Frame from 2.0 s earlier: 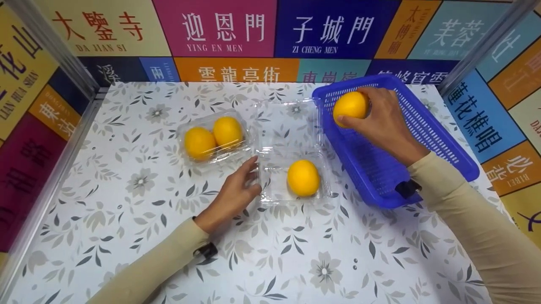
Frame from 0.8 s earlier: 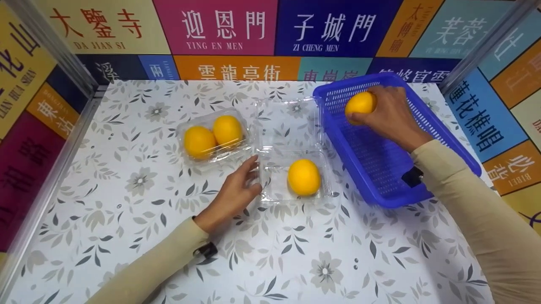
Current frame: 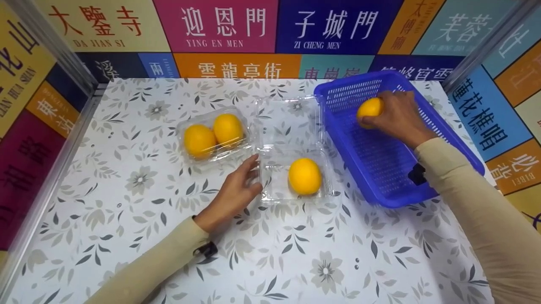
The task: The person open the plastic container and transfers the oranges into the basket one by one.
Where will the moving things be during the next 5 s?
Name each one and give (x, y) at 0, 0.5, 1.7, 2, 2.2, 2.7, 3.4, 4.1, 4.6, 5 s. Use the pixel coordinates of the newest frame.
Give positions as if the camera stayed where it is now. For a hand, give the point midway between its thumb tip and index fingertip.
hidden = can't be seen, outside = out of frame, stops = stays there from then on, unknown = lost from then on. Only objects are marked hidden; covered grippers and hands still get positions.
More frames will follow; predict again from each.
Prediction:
small oval orange: (370, 111) (371, 115) (366, 119) (364, 119) (361, 116) (354, 111) stops
right hand: (372, 107) (376, 110) (375, 116) (375, 116) (375, 112) (376, 96) (360, 97) (343, 106) (336, 111) (333, 115)

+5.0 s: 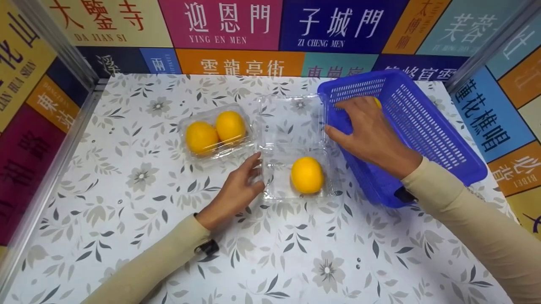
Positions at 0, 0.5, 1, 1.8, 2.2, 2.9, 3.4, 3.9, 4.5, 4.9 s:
right hand: (336, 114) (331, 120) (324, 128) (314, 148) (310, 153) (309, 160) (307, 165) (308, 172) stops

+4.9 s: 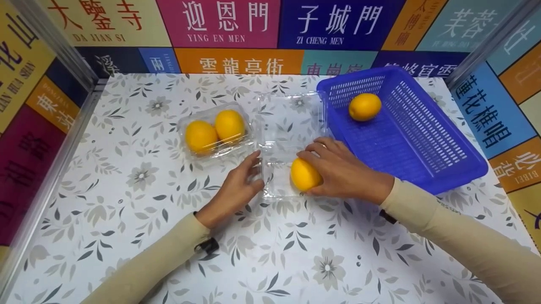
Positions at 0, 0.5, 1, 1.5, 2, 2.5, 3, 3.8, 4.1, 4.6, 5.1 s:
large round orange: (306, 174) (307, 175) (306, 174) (306, 172) (305, 171) (304, 171) (302, 170) (302, 165) (301, 163) (302, 157) (308, 145)
right hand: (307, 171) (310, 171) (307, 169) (307, 168) (306, 168) (305, 167) (304, 166) (304, 160) (303, 159) (304, 152) (311, 139)

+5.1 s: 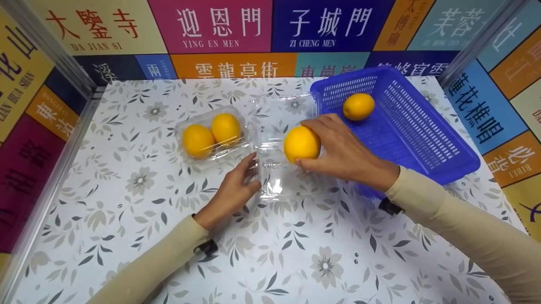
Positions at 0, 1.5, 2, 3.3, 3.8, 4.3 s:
large round orange: (302, 145) (336, 108) (342, 108) (364, 95) (371, 91) (374, 92)
right hand: (305, 139) (338, 103) (344, 101) (367, 86) (374, 81) (376, 82)

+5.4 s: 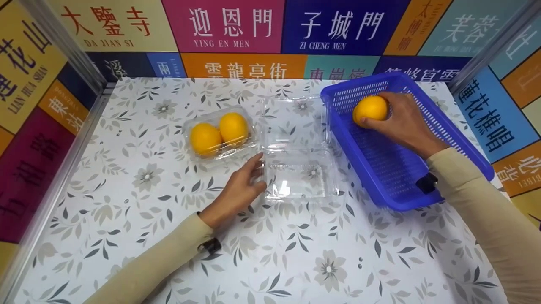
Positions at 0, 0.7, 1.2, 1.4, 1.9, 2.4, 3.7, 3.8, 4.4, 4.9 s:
large round orange: (371, 111) (365, 122) (363, 126) (363, 127) (361, 133) (361, 135) stops
right hand: (373, 104) (366, 116) (363, 122) (363, 124) (360, 131) (358, 134) (360, 128) (360, 126) (366, 113) (359, 113)

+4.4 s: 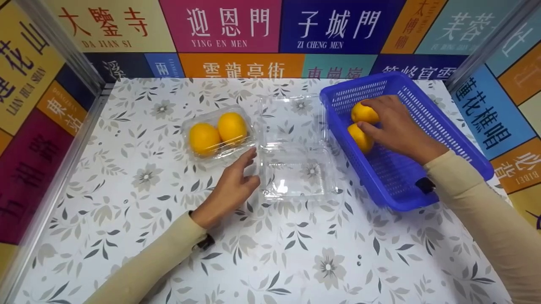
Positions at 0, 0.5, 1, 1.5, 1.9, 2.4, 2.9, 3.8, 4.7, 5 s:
open clear plastic clamshell container: (295, 149) (295, 149) (295, 149) (295, 149) (295, 149) (294, 147) (292, 143) (291, 126) (285, 124) (284, 124)
left hand: (261, 159) (265, 165) (266, 164) (268, 165) (268, 165) (267, 165) (268, 162) (268, 146) (263, 149) (257, 150)
right hand: (364, 111) (356, 111) (338, 124) (320, 150) (316, 165) (330, 172) (331, 165) (329, 142) (324, 140) (321, 141)

